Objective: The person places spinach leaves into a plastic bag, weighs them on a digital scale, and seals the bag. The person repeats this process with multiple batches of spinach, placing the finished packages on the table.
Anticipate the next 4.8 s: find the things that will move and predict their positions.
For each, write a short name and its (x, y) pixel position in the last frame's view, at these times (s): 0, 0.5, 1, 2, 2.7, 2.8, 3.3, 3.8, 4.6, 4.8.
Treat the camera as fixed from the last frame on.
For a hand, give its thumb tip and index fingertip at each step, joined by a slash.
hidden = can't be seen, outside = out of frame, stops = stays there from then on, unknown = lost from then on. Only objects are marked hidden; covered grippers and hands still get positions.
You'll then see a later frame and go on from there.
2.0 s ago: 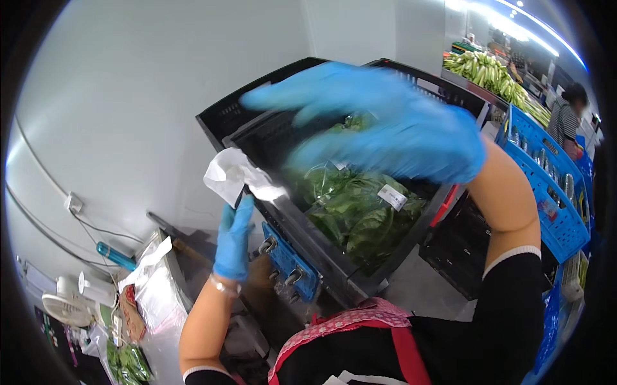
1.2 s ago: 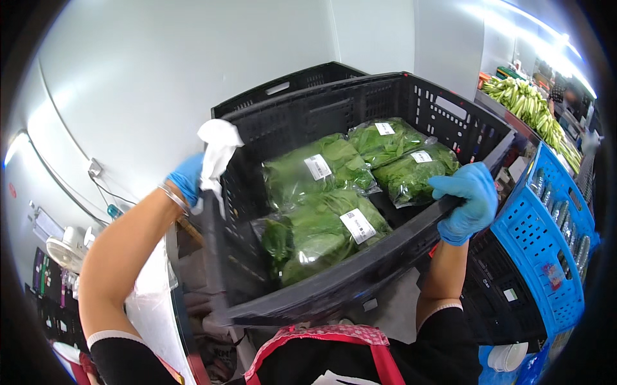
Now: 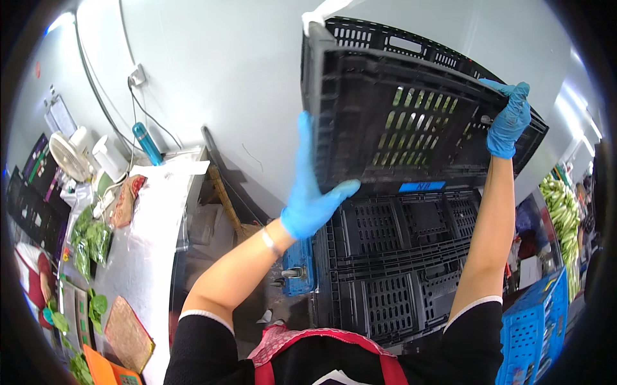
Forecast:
black crate of bagged spinach: (410, 120) (406, 98) (407, 101) (426, 123) stops
black folding crate: (400, 274) (400, 274) (400, 274) (406, 274) (401, 273) (401, 273) (406, 267) (404, 266) (389, 264) (399, 266)
left hand: (360, 183)/(313, 122) (334, 148)/(298, 115) (347, 149)/(323, 128) (397, 237)/(395, 232) (425, 311)/(415, 302) (429, 307)/(414, 301) (440, 299)/(432, 294) (443, 311)/(428, 306) (371, 326)/(360, 326) (373, 329)/(362, 330)
right hand: (523, 86)/(491, 81) (465, 51)/(460, 51) (470, 52)/(464, 53) (452, 251)/(443, 227) (462, 267)/(453, 244) (448, 260)/(433, 225) (454, 172)/(460, 141) (449, 180)/(457, 137) (457, 253)/(449, 237) (501, 232)/(494, 206)

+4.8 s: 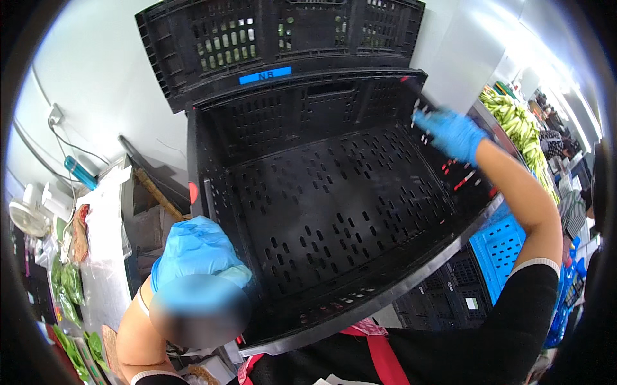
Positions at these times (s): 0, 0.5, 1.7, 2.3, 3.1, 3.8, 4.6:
black folding crate: (333, 207) (352, 183) (284, 181) (284, 181) hidden hidden hidden
brown cloth: (122, 357) (122, 357) (122, 357) (122, 357) (125, 360) (116, 348) (110, 343)
left hand: (246, 273)/(240, 276) (349, 265)/(320, 249) (171, 382)/(169, 375) outside outside outside outside
right hand: (436, 142)/(417, 116) (461, 137)/(445, 107) (155, 96)/(147, 85) (148, 345)/(135, 346) (155, 364)/(145, 364) (144, 353)/(137, 353) outside

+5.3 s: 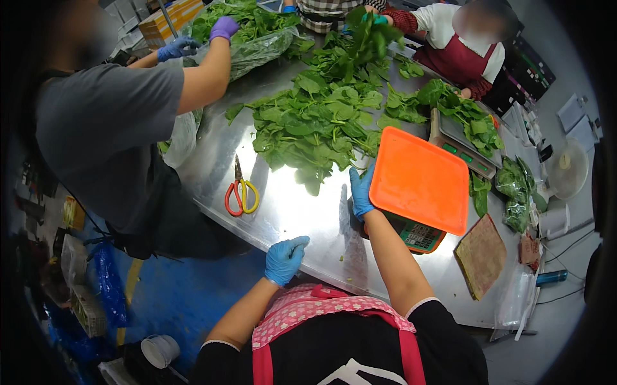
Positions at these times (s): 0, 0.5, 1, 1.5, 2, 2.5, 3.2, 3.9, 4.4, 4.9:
spinach sprig: hidden hidden hidden (329, 186) (313, 218) (324, 218) (326, 203) (293, 207) (319, 200) (319, 200)
left hand: (302, 247)/(307, 242) (313, 245)/(302, 251) (317, 260)/(308, 262) (309, 242)/(310, 245) (307, 231)/(307, 217) (264, 216)/(274, 208) (318, 234)/(323, 225) (303, 229)/(301, 234) (335, 235)/(336, 206) (306, 230)/(308, 213)
right hand: (350, 170)/(376, 157) (347, 171)/(366, 149) (338, 135)/(337, 118) (348, 213)/(351, 195) (339, 249)/(341, 227) (354, 231)/(353, 213) (335, 232)/(328, 225) (335, 148)/(326, 141) (332, 120)/(329, 113) (302, 130)/(303, 100)

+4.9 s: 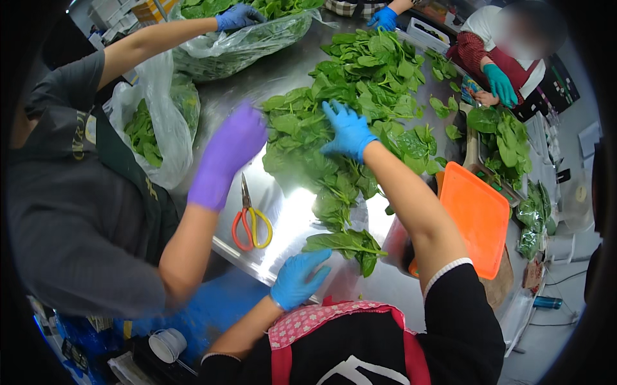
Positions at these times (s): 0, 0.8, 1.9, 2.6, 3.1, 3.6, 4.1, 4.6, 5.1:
handful of spinach: hidden hidden hidden (326, 134) (346, 146) (416, 146) (493, 192) (479, 222) (479, 222)
handful of spinach: hidden hidden hidden hidden hidden hidden hidden (354, 221) (374, 211)
left hand: (327, 271)/(330, 252) (306, 250)/(309, 240) (268, 205)/(267, 200) (254, 241)/(248, 224) (249, 240)/(239, 222) (248, 234)/(240, 221) (248, 230)/(235, 215) (254, 235)/(235, 219) (336, 149)/(299, 111)
right hand: (325, 142)/(327, 104) (333, 166)/(328, 137) (334, 173)/(333, 168) (329, 181)/(329, 127) (351, 154)/(349, 130) (429, 156)/(415, 144) (495, 214)/(493, 195) (359, 248)/(367, 201) (380, 227)/(379, 216)

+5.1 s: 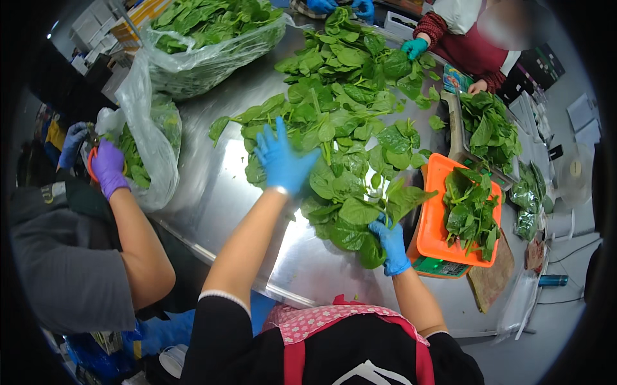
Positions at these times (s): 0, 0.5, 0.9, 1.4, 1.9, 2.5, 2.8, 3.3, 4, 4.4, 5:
orange digital scale: (456, 217) (456, 217) (456, 217) (456, 217) (456, 217) (454, 229) (447, 225) (440, 237) stops
handful of spinach: (362, 212) (349, 217) (347, 212) (373, 214) (484, 193) hidden hidden hidden hidden hidden hidden
handful of spinach: (284, 135) (300, 121) (284, 114) (310, 149) (471, 186) (458, 227) stops
small cluster of spinach leaves: hidden hidden hidden (503, 213) (503, 213) (503, 213) (503, 213) (503, 213) (485, 194) (491, 199) (488, 242)
left hand: (316, 153)/(277, 120) (311, 138)/(304, 110) (272, 127)/(276, 118) (291, 159)/(299, 146) (463, 220)/(462, 180) (411, 210)/(400, 191) (394, 208)/(399, 208) (361, 218)/(366, 222) (350, 241)/(350, 237) (346, 239)/(348, 235) (350, 253)/(352, 249)
right hand: (369, 227)/(368, 216) (362, 238)/(360, 235) (358, 234)/(356, 231) (366, 232)/(361, 228) (473, 207)/(488, 190) (500, 218)/(495, 211) (495, 221)/(487, 214) (481, 256)/(479, 250) (479, 192)/(499, 189) (485, 203)/(496, 196) (492, 260)/(500, 235)

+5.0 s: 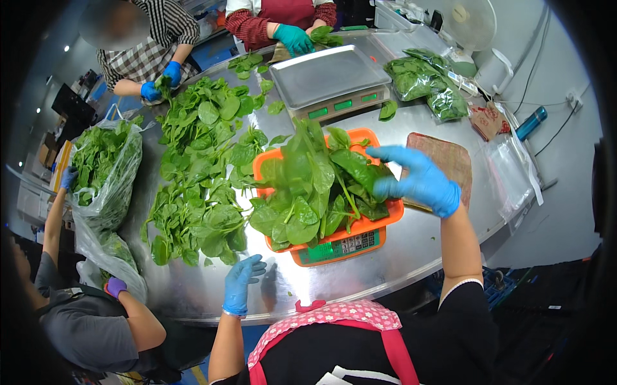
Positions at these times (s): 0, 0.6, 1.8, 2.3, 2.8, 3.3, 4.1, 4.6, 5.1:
small cluster of spinach leaves: (364, 168) (377, 179) (377, 179) (377, 179) (377, 179) (377, 179) hidden hidden hidden
handful of spinach: hidden (220, 221) (214, 216) (220, 204) (204, 194) (310, 156) (320, 180) stops
left hand: (250, 264)/(258, 258) (242, 265)/(251, 260) (208, 177)/(202, 158) (224, 213)/(220, 188) (173, 186)/(172, 162) (272, 194)/(276, 159) (273, 182)/(266, 154) (235, 248)/(213, 209) (216, 209)/(214, 204)
right hand: (378, 183)/(374, 151) (367, 154)/(360, 147) (405, 197)/(411, 179) (397, 194)/(406, 177) (394, 190)/(404, 174) (394, 189)/(402, 173) (395, 190)/(404, 173) (413, 184)/(415, 173) (424, 186)/(422, 178)

